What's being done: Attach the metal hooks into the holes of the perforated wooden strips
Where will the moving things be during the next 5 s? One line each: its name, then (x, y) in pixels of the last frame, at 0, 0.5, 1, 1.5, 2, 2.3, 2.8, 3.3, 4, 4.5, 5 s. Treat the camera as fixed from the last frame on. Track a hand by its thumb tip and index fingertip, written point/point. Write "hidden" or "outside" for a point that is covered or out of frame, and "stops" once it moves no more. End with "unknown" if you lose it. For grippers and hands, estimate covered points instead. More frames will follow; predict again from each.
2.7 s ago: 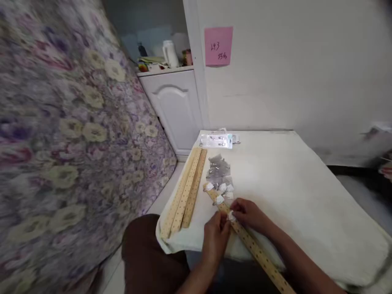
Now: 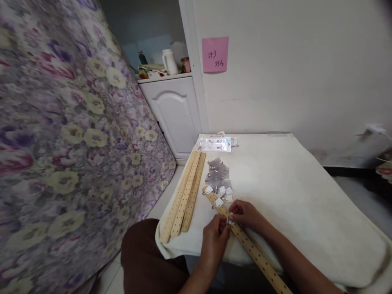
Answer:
metal hook with white base: (228, 198) (228, 198) (228, 198) (228, 198) (228, 198) (228, 198) (228, 198) (228, 198) (228, 197) (241, 198) (256, 230)
left hand: (228, 226)/(229, 225) (228, 225)/(229, 225) (228, 225)/(229, 224) (228, 224)/(229, 226) (228, 224)/(229, 227) (228, 224)/(229, 228) (228, 225)/(229, 226) (228, 228)/(226, 222) (225, 229)/(224, 223) (225, 229)/(224, 224) (231, 247)/(230, 242)
right hand: (231, 218)/(232, 213) (231, 215)/(232, 214) (229, 218)/(230, 213) (230, 217)/(231, 213) (230, 217)/(231, 215) (230, 218)/(231, 214) (230, 218)/(231, 215) (235, 205)/(234, 207) (233, 202)/(232, 197) (242, 196)/(245, 197) (257, 226)/(256, 225)

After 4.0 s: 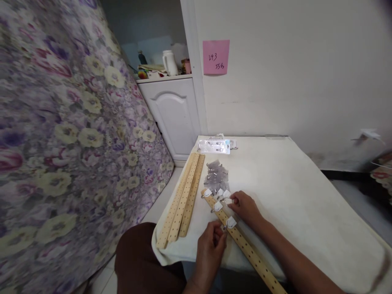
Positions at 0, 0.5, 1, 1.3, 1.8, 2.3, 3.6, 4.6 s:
perforated wooden strip: (244, 245) (244, 245) (251, 252) stops
metal hook with white base: (228, 201) (241, 201) (257, 236) (250, 246) stops
left hand: (225, 235)/(223, 228) (225, 234)/(224, 229) (231, 253)/(230, 248) (242, 259)/(243, 256) (242, 255)/(245, 256) stops
right hand: (232, 205)/(232, 201) (242, 200)/(245, 201) (258, 231)/(256, 230) (251, 241)/(249, 239) (250, 239)/(249, 239) (251, 241)/(249, 239) (249, 244)/(248, 241) (249, 244)/(248, 241)

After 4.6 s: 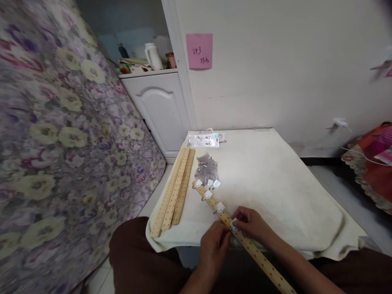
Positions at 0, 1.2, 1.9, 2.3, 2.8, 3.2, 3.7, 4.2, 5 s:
metal hook with white base: (216, 184) (215, 183) (228, 187) (260, 218) (258, 243) (257, 242) stops
left hand: (227, 234)/(231, 236) (224, 238)/(227, 229) (225, 238)/(225, 228) (233, 260)/(233, 260) (255, 270)/(259, 254) (258, 266)/(259, 253) (257, 262)/(259, 254) stops
right hand: (235, 225)/(234, 222) (220, 186)/(221, 184) (231, 185)/(232, 183) (264, 217)/(261, 212) (261, 243)/(258, 239) (261, 243)/(256, 240) stops

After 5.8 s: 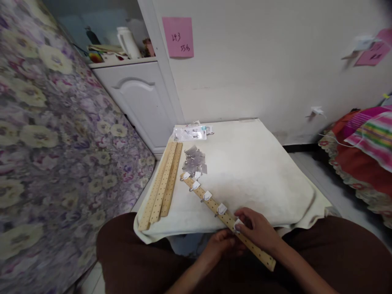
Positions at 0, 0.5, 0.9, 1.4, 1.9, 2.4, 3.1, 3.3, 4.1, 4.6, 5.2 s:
metal hook with white base: (197, 175) (197, 175) (197, 175) (197, 175) (197, 175) (196, 175) (199, 176) (200, 176) (206, 173) (250, 192) (256, 207)
left hand: (238, 241)/(241, 235) (238, 242)/(241, 233) (238, 242)/(241, 234) (239, 246)/(242, 237) (230, 247)/(235, 240) (226, 245)/(231, 239) (226, 245)/(232, 240) (226, 245)/(232, 239) (228, 245)/(232, 240) (238, 251)/(242, 246) (245, 254)/(249, 246)
right hand: (239, 225)/(236, 218) (239, 226)/(236, 217) (238, 226)/(235, 219) (243, 205)/(241, 203) (204, 178)/(202, 176) (198, 176)/(195, 172) (203, 178)/(200, 175) (204, 180)/(203, 176) (208, 175)/(208, 176) (249, 189)/(249, 189) (258, 204)/(258, 203)

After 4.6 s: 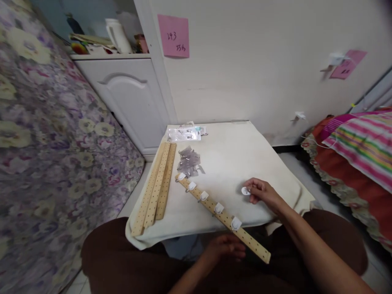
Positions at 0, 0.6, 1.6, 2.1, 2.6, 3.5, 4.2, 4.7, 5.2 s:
metal hook with white base: (246, 191) (252, 205) (259, 241) (259, 242) stops
left hand: (237, 249)/(239, 243) (243, 251)/(246, 243) (251, 256)/(255, 248) (250, 258)/(256, 246) (249, 258)/(256, 247) (246, 258)/(250, 249) (243, 259)/(248, 251) (243, 261)/(248, 252) (242, 260)/(246, 248)
right hand: (245, 188)/(245, 188) (254, 202)/(253, 201) (257, 233)/(258, 236) (257, 235)/(257, 237) (256, 234)/(255, 236) (269, 249)/(262, 248) (263, 253)/(262, 257) (264, 254)/(264, 259) (268, 253)/(267, 258)

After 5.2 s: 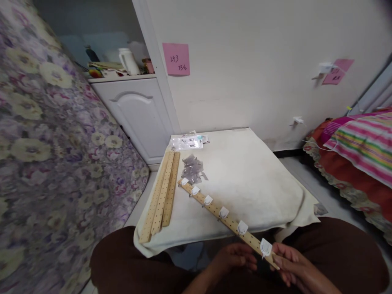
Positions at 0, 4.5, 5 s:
perforated wooden strip: (224, 218) (263, 154) (263, 154)
right hand: (273, 256)/(273, 262) (270, 185)/(270, 186) (262, 193)/(262, 192)

